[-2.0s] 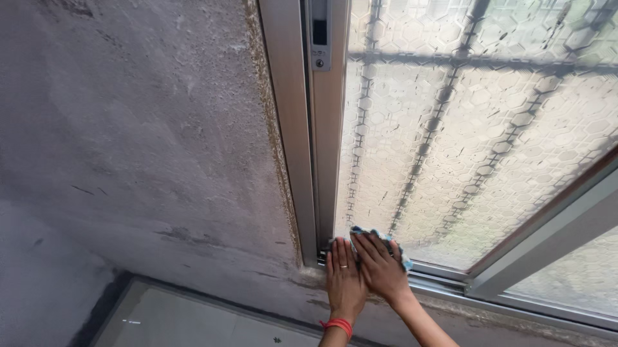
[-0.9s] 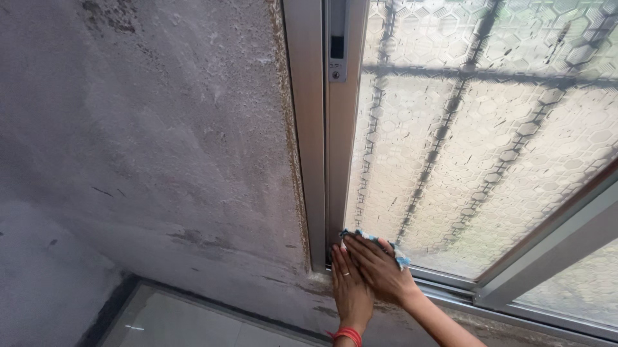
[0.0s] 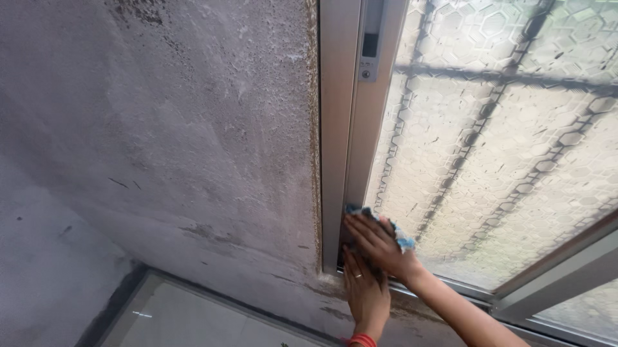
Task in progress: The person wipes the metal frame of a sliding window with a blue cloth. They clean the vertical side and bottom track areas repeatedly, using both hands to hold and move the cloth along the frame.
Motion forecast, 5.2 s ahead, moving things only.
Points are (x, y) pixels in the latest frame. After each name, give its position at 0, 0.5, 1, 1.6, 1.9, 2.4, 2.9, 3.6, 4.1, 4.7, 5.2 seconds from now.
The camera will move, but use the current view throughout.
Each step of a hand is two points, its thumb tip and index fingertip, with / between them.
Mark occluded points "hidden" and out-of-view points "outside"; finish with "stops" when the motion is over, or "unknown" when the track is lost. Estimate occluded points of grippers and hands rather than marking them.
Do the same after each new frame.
blue cleaning cloth: (377, 231) (379, 200) (379, 252) (414, 270) (449, 280) (440, 281) (401, 280) (423, 285) (382, 269) (410, 281) (383, 264)
left hand: (384, 268)/(351, 248) (384, 243)/(350, 228) (380, 275)/(356, 254) (402, 288)/(392, 267) (430, 285)/(426, 280) (417, 296)/(415, 287) (393, 286)/(389, 275) (421, 292)/(410, 279) (383, 276)/(372, 263) (409, 298)/(404, 278) (394, 280)/(384, 261)
right hand: (360, 240)/(347, 222) (356, 213)/(352, 191) (362, 264)/(348, 247) (404, 287)/(393, 268) (451, 292)/(447, 272) (452, 291)/(453, 274) (406, 295)/(416, 278) (434, 296)/(445, 285) (387, 281)/(399, 268) (425, 292)/(431, 283) (402, 282)/(404, 265)

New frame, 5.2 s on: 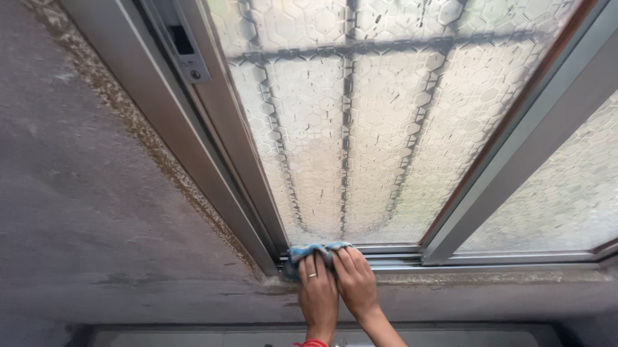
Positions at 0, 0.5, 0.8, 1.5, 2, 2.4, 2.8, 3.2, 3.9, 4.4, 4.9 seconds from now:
blue cleaning cloth: (317, 256) (385, 252) (315, 261) (371, 253) (371, 191) (365, 235) (360, 211) (361, 201) (365, 176) (362, 229) (404, 161)
left hand: (331, 268)/(317, 253) (386, 269)/(386, 251) (314, 268)/(308, 254) (364, 258)/(352, 246) (357, 195)/(339, 188) (354, 240)/(337, 228) (354, 215)/(330, 206) (356, 202)/(327, 186) (357, 183)/(333, 160) (358, 231)/(346, 214) (386, 170)/(381, 146)
right hand: (338, 268)/(335, 251) (399, 262)/(402, 247) (326, 271)/(324, 252) (385, 257)/(391, 240) (380, 185)/(416, 164) (372, 231)/(404, 218) (368, 208)/(421, 192) (371, 196)/(416, 179) (372, 176)/(430, 155) (367, 228)/(405, 212) (423, 143)/(494, 117)

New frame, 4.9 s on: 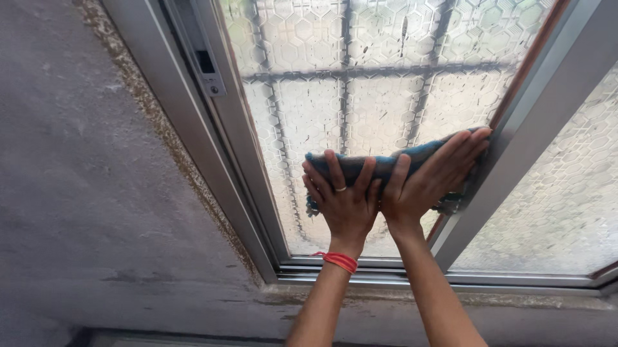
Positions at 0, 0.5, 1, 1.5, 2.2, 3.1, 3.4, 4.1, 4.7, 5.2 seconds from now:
blue cleaning cloth: (391, 173) (378, 249) (387, 186) (371, 240) (346, 198) (326, 197) (329, 239) (320, 195) (317, 232) (328, 227)
left hand: (377, 183)/(371, 159) (371, 260)/(370, 240) (375, 185)/(360, 161) (364, 239)/(359, 219) (329, 181)/(295, 158) (318, 181)/(285, 156) (320, 230)/(295, 212) (321, 178)/(294, 153) (318, 233)/(297, 199) (299, 228)/(310, 204)
right hand: (407, 157)/(468, 135) (385, 245)/(422, 233) (401, 177)/(451, 157) (371, 242)/(403, 223) (340, 212)/(338, 190) (326, 211)/(327, 187) (331, 257)/(326, 236) (323, 213)/(329, 185) (302, 244)/(307, 216) (321, 235)/(351, 216)

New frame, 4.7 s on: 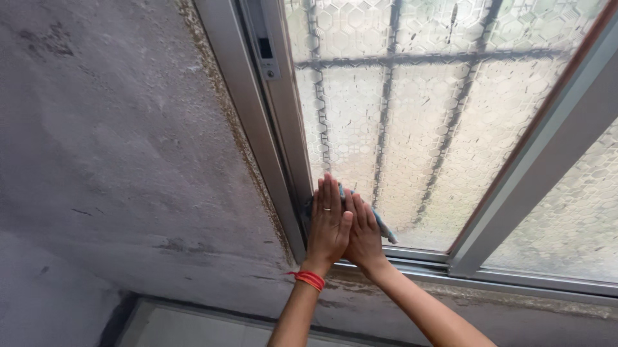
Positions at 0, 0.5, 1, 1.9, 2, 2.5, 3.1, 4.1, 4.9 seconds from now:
blue cleaning cloth: (350, 212) (360, 208) (358, 207) (331, 124) (332, 136) (333, 180) (330, 186) (333, 215) (338, 222)
left hand: (351, 212)/(332, 179) (332, 206)/(344, 183) (327, 191)/(334, 156) (320, 192)/(312, 159) (319, 199)/(313, 163) (320, 198)/(317, 162) (318, 202)/(310, 167) (320, 237)/(301, 212) (356, 229)/(313, 216)
right hand: (333, 224)/(340, 196) (352, 216)/(383, 200) (347, 203)/(346, 195) (294, 119)/(298, 86) (297, 142)/(297, 113) (304, 185)/(308, 158) (297, 196)/(297, 170) (304, 223)/(297, 204) (311, 227)/(298, 208)

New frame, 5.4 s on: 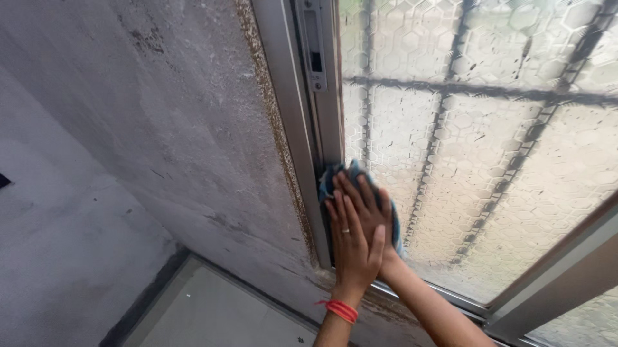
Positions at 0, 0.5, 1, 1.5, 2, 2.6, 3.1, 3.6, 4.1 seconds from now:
blue cleaning cloth: (359, 202) (366, 259) (370, 183) (376, 261) (372, 180) (361, 210) (377, 123) (503, 192) (391, 129)
left hand: (382, 228)/(344, 199) (377, 268)/(341, 244) (386, 207)/(349, 171) (379, 271)/(350, 244) (388, 202)/(355, 170) (377, 232)/(350, 198) (365, 198)/(355, 158) (384, 199)/(373, 158) (376, 205)/(368, 173)
right hand: (351, 219)/(350, 192) (339, 261)/(337, 237) (350, 209)/(354, 182) (357, 266)/(349, 238) (366, 205)/(365, 180) (351, 218)/(350, 195) (355, 138)/(376, 103) (506, 174)/(593, 185) (382, 126)/(397, 89)

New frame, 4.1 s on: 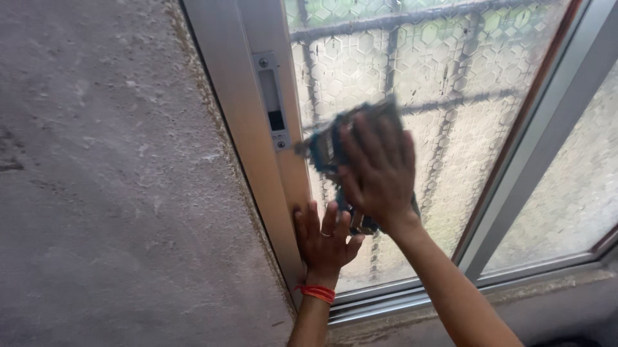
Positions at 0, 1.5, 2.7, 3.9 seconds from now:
blue cleaning cloth: (359, 162) (454, 198) (429, 245) (375, 173)
left hand: (363, 237)/(348, 210) (357, 218)/(347, 189) (356, 217)/(347, 190) (369, 233)/(355, 203)
right hand: (347, 162)/(352, 125) (441, 199)/(485, 171) (419, 238)/(458, 217) (337, 192)/(329, 160)

